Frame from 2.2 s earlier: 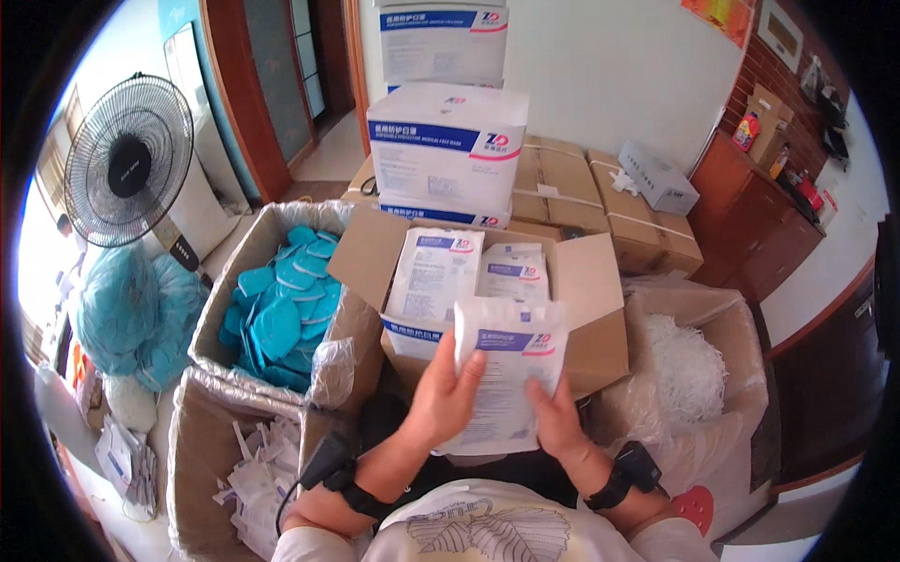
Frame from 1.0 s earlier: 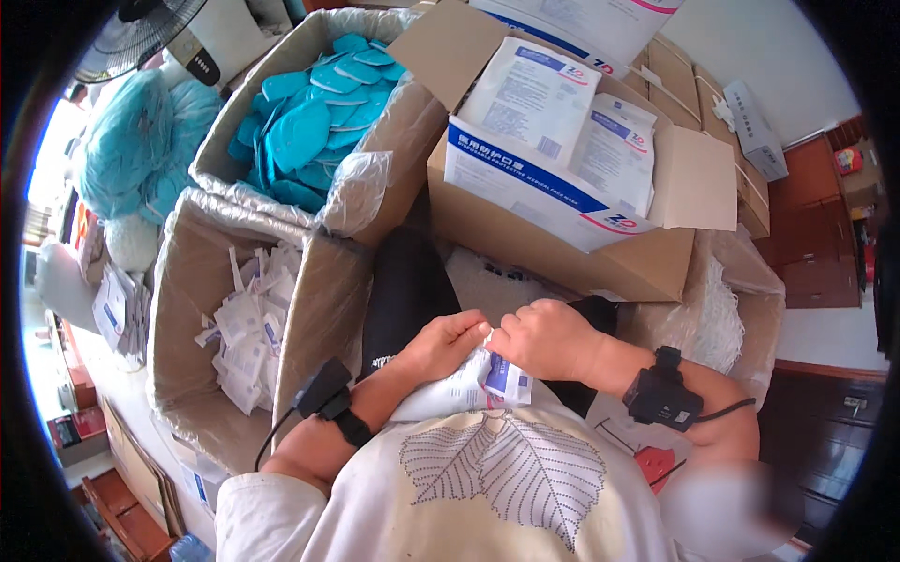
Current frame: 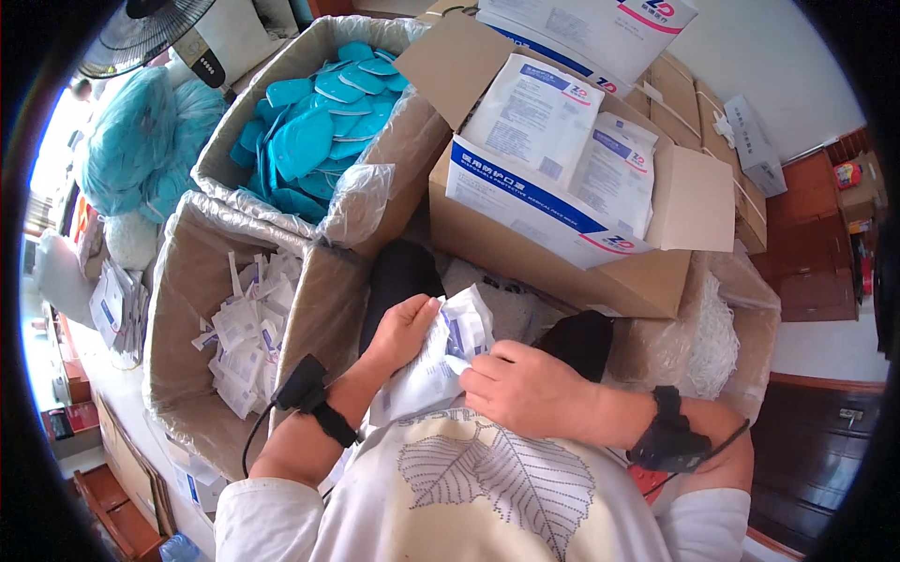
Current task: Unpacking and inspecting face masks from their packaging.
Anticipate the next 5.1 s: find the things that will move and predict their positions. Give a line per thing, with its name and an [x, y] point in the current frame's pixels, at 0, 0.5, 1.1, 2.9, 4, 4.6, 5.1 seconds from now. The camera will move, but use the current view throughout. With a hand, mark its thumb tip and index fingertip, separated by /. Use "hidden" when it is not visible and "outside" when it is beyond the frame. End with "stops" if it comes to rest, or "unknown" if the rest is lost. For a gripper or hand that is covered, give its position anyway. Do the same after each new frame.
white paper mask pouches: [439, 360] [458, 376] [446, 384] [423, 329] [458, 358] [445, 365] [446, 372]
bunch of teal face masks with white straps: hidden hidden hidden hidden [442, 357] [437, 361] [506, 249]
left hand: [443, 304]/[446, 313] [469, 326]/[461, 324] [450, 331]/[452, 324] [379, 281]/[381, 275] [404, 294]/[404, 300] [403, 316]/[400, 314] [409, 308]/[406, 302]
right hand: [490, 395]/[494, 391] [485, 349]/[509, 331] [496, 353]/[497, 343] [516, 392]/[523, 355] [489, 320]/[481, 318] [441, 335]/[438, 324] [567, 219]/[539, 219]

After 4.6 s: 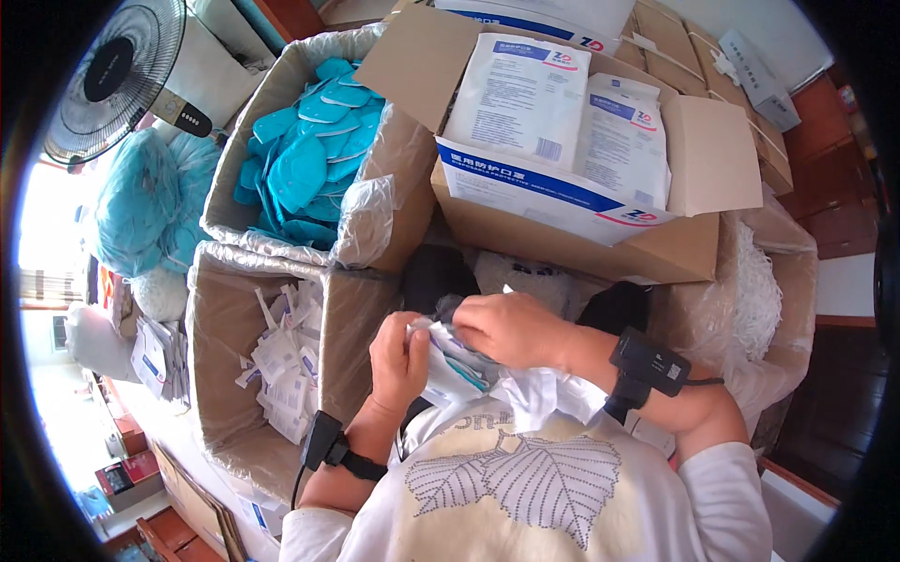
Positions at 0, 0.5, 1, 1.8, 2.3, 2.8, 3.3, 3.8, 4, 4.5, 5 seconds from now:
white paper mask pouches: [475, 374] [479, 379] [481, 380] [473, 329] [464, 316] [463, 304] [457, 309] [453, 306] [450, 306] [473, 303] [249, 327]
bunch of teal face masks with white straps: [467, 371] [518, 245] [521, 211] [616, 235] [518, 399] [504, 395] [503, 393] [542, 403] [519, 406] [505, 400] [613, 231]
left hand: [424, 331]/[422, 329] [431, 321]/[428, 314] [448, 345]/[429, 298] [420, 314]/[420, 322] [422, 327]/[420, 325] [428, 328]/[423, 323] [429, 322]/[424, 320] [416, 304]/[416, 309] [417, 310]/[416, 314] [433, 322]/[427, 320] [210, 366]/[225, 363]
right hand: [467, 344]/[463, 332] [577, 201]/[548, 205] [587, 189]/[565, 193] [695, 173]/[660, 168] [479, 356]/[476, 348] [469, 344]/[463, 331] [470, 339]/[468, 328] [490, 363]/[486, 353] [476, 365]/[476, 350] [463, 367]/[457, 363] [634, 259]/[611, 245]

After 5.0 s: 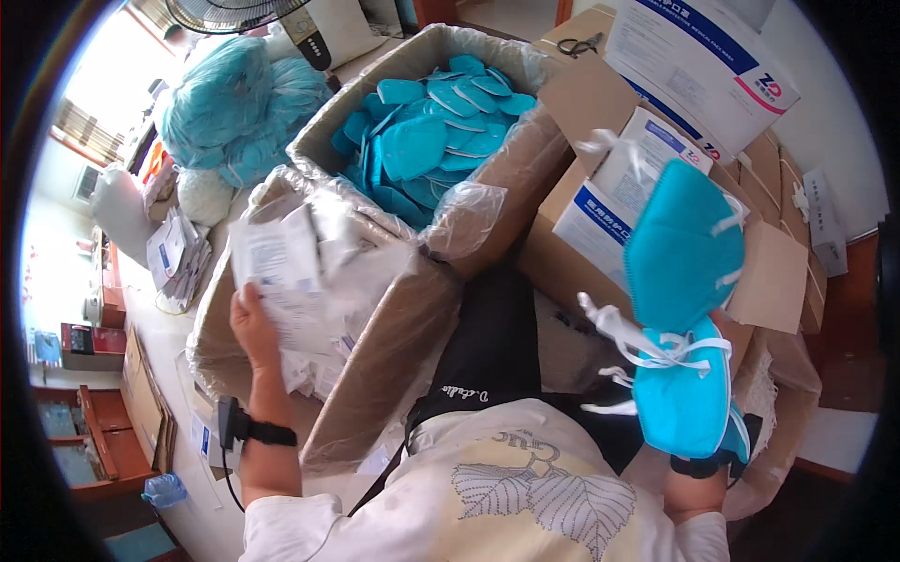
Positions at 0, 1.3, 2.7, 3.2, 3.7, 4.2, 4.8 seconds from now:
bunch of teal face masks with white straps: [683, 312] [588, 354] [563, 337] [552, 340] [562, 347] [671, 239] [687, 193]
left hand: [246, 287]/[262, 291] [517, 337]/[530, 339] [523, 317]/[533, 315] [546, 341]/[546, 323] [556, 332]/[569, 310] [604, 270]/[599, 177] [685, 291]/[683, 264]
right hand: [692, 340]/[678, 323] [647, 371]/[626, 364] [609, 350]/[615, 319] [574, 351]/[585, 330] [594, 374]/[590, 347] [720, 260]/[679, 236] [754, 248]/[704, 210]

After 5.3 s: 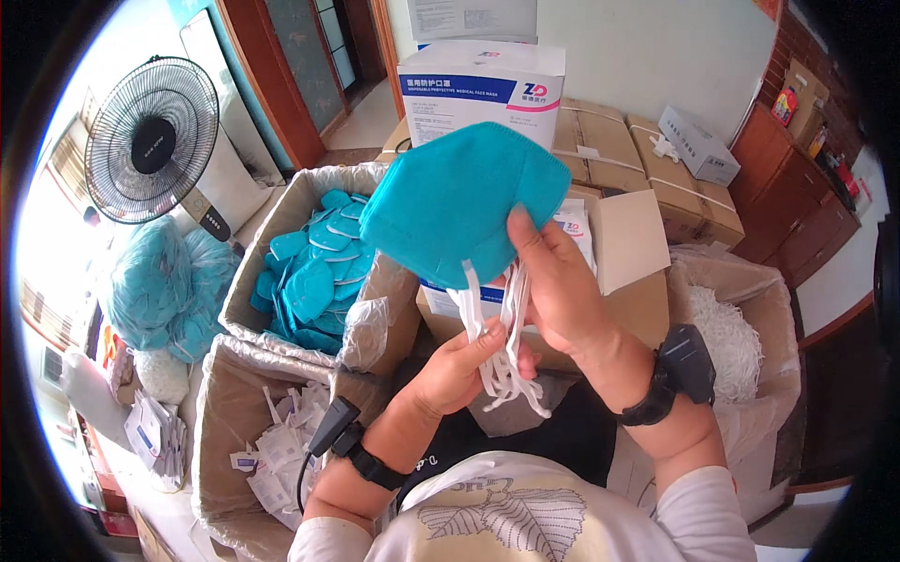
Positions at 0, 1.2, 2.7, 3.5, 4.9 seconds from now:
bunch of teal face masks with white straps: [464, 202] [474, 115] [452, 376] [410, 392] [465, 385]
left hand: [497, 323]/[534, 325] [473, 262]/[440, 166] [399, 358]/[417, 365] [442, 369]/[463, 370] [401, 374]/[413, 385]
right hand: [522, 208]/[484, 207] [544, 117]/[498, 130] [487, 370]/[487, 387] [451, 396]/[454, 416] [461, 442]/[472, 442]

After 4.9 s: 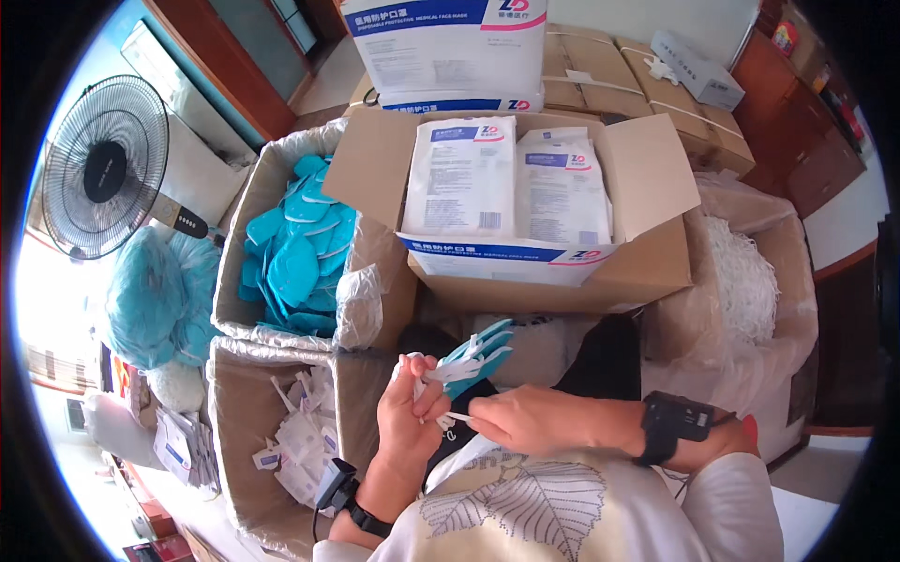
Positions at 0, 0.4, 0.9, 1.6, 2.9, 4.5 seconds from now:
bunch of teal face masks with white straps: [472, 361] [473, 357] [406, 347] [451, 340] [487, 371] [460, 352]
left hand: [400, 358]/[415, 370] [411, 348]/[431, 363] [365, 339]/[381, 346] [388, 335]/[407, 340] [422, 352]/[445, 365] [392, 343]/[412, 362]
right hand: [477, 428]/[489, 423] [511, 434]/[526, 429] [533, 371]/[536, 389] [458, 396]/[461, 390] [454, 418]/[458, 423] [515, 427]/[527, 431]

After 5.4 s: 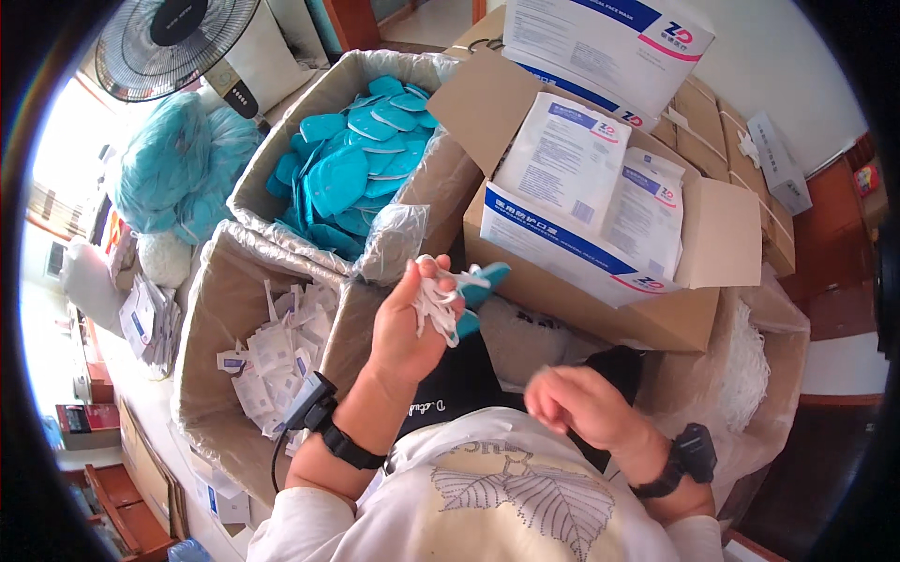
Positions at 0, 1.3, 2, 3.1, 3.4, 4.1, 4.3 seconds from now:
bunch of teal face masks with white straps: [465, 296] [512, 310] [510, 318] [508, 312] [497, 343] [523, 314] [533, 315]
left hand: [409, 262]/[425, 271] [453, 298]/[472, 312] [464, 296]/[485, 306] [467, 301]/[493, 314] [462, 299]/[484, 313] [453, 304]/[473, 319] [450, 300]/[472, 317]
right hand: [546, 380]/[537, 411] [488, 352]/[487, 368] [488, 355]/[491, 348] [488, 352]/[478, 368] [502, 343]/[506, 334] [485, 347]/[472, 352] [478, 351]/[475, 344]

